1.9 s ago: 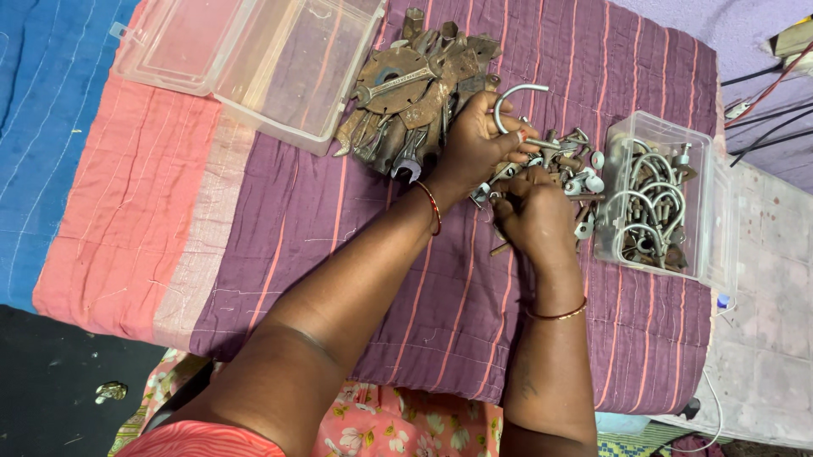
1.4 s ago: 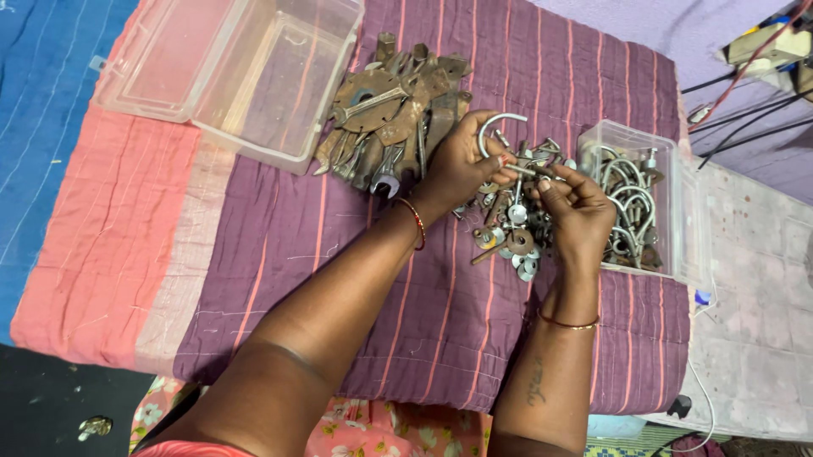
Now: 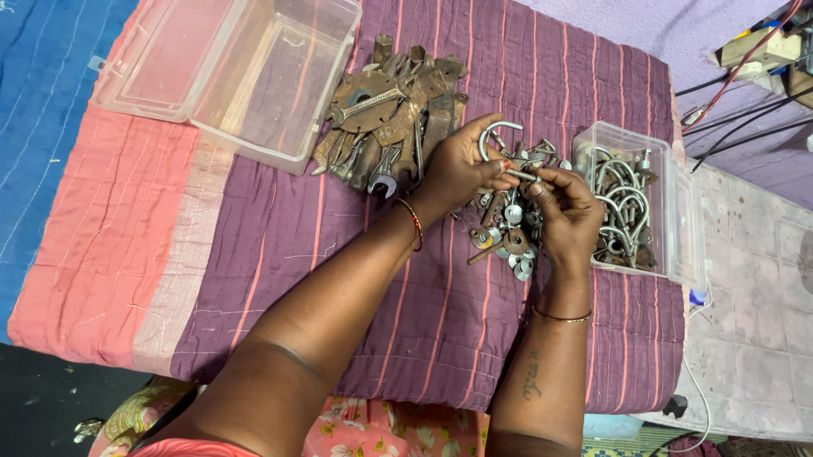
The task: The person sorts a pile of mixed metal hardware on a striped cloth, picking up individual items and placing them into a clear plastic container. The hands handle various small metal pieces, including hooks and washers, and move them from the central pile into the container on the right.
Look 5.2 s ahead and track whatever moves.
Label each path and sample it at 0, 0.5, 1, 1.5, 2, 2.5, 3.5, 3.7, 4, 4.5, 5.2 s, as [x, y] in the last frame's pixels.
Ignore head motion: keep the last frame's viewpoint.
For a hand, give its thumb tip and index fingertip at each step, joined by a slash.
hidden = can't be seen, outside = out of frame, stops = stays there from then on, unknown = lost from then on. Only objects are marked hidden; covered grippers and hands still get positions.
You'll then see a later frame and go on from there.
right hand: [532, 187]/[540, 172] [535, 188]/[544, 173] [531, 188]/[539, 172] [544, 186]/[558, 165] [567, 175]/[573, 148] [541, 184]/[581, 143] [553, 173]/[580, 141] [548, 179]/[587, 141] [542, 182]/[582, 142] [556, 180]/[581, 145] [540, 185]/[581, 142]

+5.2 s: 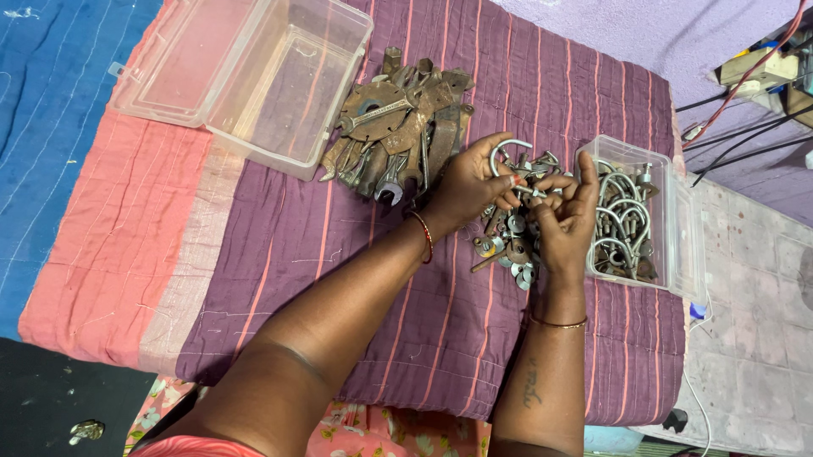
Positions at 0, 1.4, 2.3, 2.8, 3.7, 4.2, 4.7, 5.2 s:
silver J-shaped hook bolt: [494, 165] [499, 169] [495, 166] [495, 166] [613, 171] [603, 185] hidden hidden
left hand: [515, 179]/[514, 135] [511, 175]/[515, 143] [506, 173]/[511, 140] [509, 173]/[512, 139] [509, 174]/[510, 143] [508, 162]/[506, 141] [457, 120]/[479, 124] [456, 113]/[479, 115]
right hand: [543, 194]/[583, 154] [551, 189]/[581, 155] [548, 190]/[581, 156] [543, 197]/[582, 152] [622, 203]/[627, 194] [611, 214]/[618, 204] [490, 215]/[505, 185] [508, 209]/[505, 181]

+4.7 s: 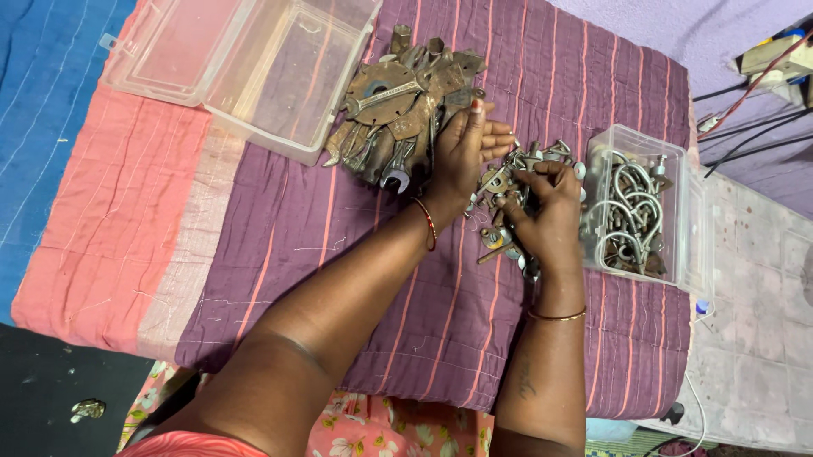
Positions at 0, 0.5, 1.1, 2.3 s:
small silver bolt: [514, 143] [514, 143] [519, 141] [544, 163]
left hand: [473, 105]/[494, 110] [472, 97]/[495, 100] [515, 151]/[517, 134] [533, 174]/[536, 147]
right hand: [501, 205]/[518, 174] [521, 199]/[518, 170] [571, 177]/[571, 169] [559, 174]/[562, 166]

